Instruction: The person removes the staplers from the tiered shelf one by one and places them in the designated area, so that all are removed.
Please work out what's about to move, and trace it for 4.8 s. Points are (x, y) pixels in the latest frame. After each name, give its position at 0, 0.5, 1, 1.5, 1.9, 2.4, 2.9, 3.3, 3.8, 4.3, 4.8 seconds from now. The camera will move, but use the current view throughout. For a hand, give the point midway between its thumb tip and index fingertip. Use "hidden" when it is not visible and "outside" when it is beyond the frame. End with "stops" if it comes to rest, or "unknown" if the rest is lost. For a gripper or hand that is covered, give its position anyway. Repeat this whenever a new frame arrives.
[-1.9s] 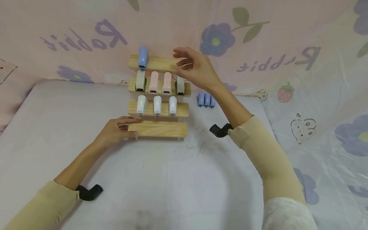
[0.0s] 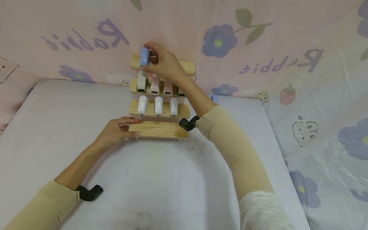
blue mini stapler: (145, 57) (145, 57) (153, 55) (160, 54) (170, 57) (182, 60) (195, 63) (203, 69) (212, 78) (218, 84) (221, 91)
right hand: (144, 56) (145, 54) (153, 53) (161, 52) (171, 54) (182, 58) (196, 60) (206, 66) (214, 76) (220, 83) (224, 91)

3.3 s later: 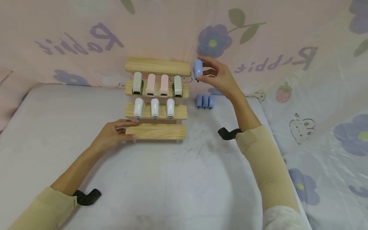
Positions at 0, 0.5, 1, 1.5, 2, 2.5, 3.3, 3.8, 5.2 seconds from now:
blue mini stapler: (198, 70) (207, 78) (213, 85) (216, 91) (219, 96) (218, 101) (217, 102) stops
right hand: (201, 67) (210, 76) (216, 83) (220, 91) (222, 95) (222, 100) (220, 102) (222, 99) (206, 91)

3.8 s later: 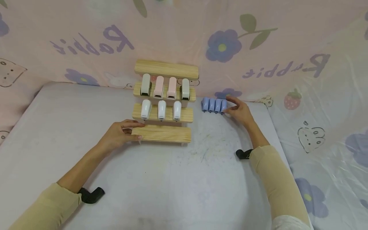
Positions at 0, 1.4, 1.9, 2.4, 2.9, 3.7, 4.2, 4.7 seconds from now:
gray-green mini stapler: (185, 89) (185, 89) (185, 89) (185, 89) (186, 89) (189, 91) (199, 93) (207, 98)
right hand: (228, 103) (214, 95) (203, 93) (194, 90) (188, 88) (191, 91) (202, 93) (209, 97)

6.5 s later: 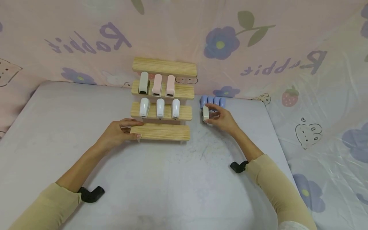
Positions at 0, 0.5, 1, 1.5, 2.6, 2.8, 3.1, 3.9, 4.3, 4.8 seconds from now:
right hand: (208, 113) (208, 113) (208, 114) (213, 109) (202, 93) (199, 90) (193, 88) (177, 83) (172, 84) (172, 84)

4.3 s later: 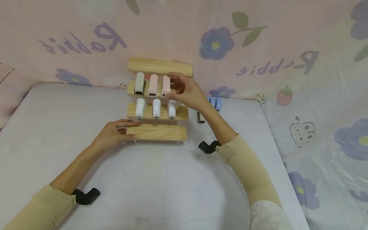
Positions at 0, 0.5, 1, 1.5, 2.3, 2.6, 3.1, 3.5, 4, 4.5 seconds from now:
pink mini stapler: (166, 86) (167, 86) (172, 86) (182, 88) (195, 92) (200, 95) (206, 100) (210, 103) (212, 109) (211, 113)
right hand: (168, 84) (168, 84) (174, 84) (184, 87) (197, 92) (203, 94) (209, 100) (213, 102) (215, 108) (214, 112)

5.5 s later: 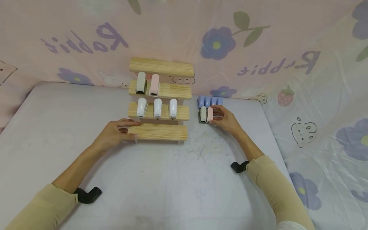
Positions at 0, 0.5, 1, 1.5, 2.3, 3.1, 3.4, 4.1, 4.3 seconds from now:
right hand: (213, 114) (215, 110) (215, 101) (209, 96) (189, 88) (169, 84) (163, 82) (155, 83) (155, 83)

